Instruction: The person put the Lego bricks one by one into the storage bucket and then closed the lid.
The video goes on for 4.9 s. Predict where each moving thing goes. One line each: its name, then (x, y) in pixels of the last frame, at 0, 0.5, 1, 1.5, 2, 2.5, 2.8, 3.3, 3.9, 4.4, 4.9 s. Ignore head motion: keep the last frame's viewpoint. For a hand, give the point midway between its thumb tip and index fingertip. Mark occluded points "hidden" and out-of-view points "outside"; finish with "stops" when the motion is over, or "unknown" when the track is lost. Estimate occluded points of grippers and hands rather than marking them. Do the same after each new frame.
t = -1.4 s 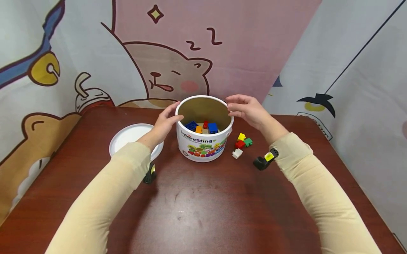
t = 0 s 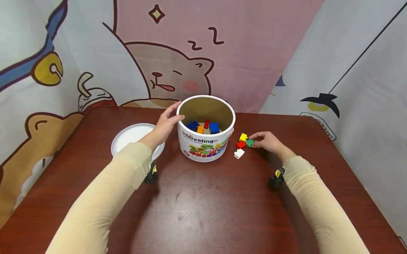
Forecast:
green Lego brick: (249, 143) (250, 143) (254, 139) (254, 132) (254, 122) (241, 110) (228, 109) (218, 108) (206, 132) stops
right hand: (255, 143) (257, 144) (260, 139) (262, 130) (262, 119) (247, 108) (235, 107) (225, 105) (245, 106) (252, 132) (247, 136)

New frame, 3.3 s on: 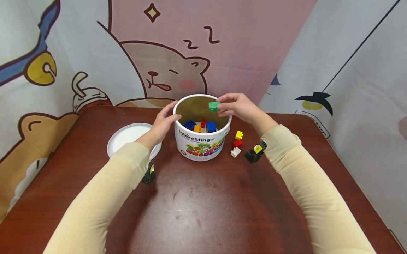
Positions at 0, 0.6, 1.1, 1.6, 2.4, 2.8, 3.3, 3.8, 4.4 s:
green Lego brick: (214, 107) (203, 131) stops
yellow Lego brick: (239, 135) (239, 135) (239, 135) (239, 136) (247, 134) (248, 132) (249, 124) (244, 112) (225, 105)
right hand: (221, 104) (241, 105) (248, 130) (243, 134) (251, 134) (253, 133) (253, 124) (251, 111) (231, 106)

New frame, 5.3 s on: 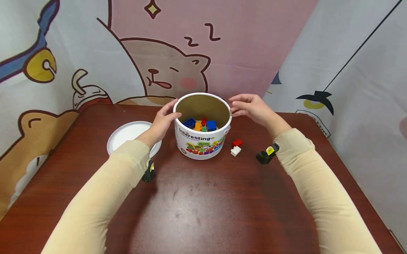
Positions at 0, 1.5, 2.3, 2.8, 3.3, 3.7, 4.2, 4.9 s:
red Lego brick: (237, 143) (237, 143) (245, 131) (247, 117) (236, 104) (224, 105) (213, 108) hidden
right hand: (235, 103) (242, 143) (251, 132) (252, 118) (242, 105) (229, 105) (224, 101) (245, 124)

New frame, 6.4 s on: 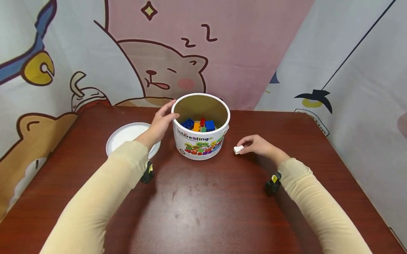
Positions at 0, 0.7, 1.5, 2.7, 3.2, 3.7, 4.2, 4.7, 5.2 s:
white Lego brick: (238, 150) (250, 129) (239, 110) hidden hidden hidden hidden hidden hidden
left hand: (181, 107) (181, 107) (181, 107) (181, 107) (158, 98) (119, 97) (104, 115) (107, 130) (108, 135)
right hand: (243, 150) (254, 130) (244, 110) (222, 102) (208, 89) (168, 88) (150, 115) (158, 133) (159, 132)

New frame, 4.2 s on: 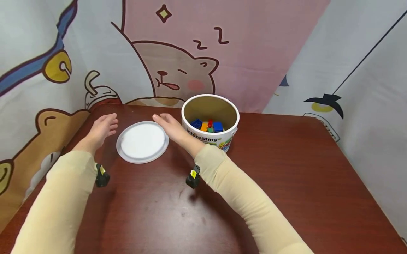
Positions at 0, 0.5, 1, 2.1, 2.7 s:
round white bucket lid: (142, 142) (142, 142) (140, 142) (126, 126) (132, 111)
left hand: (117, 114) (118, 128) (120, 133) (105, 111) (112, 99)
right hand: (161, 115) (168, 132) (168, 132) (160, 122) (170, 105)

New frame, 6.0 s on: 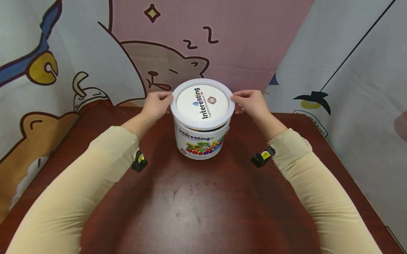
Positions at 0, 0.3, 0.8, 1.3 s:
round white bucket lid: (202, 104) (202, 107) (202, 111) (202, 112)
left hand: (177, 94) (178, 97) (179, 101) (179, 104)
right hand: (236, 97) (235, 102) (234, 108) (233, 109)

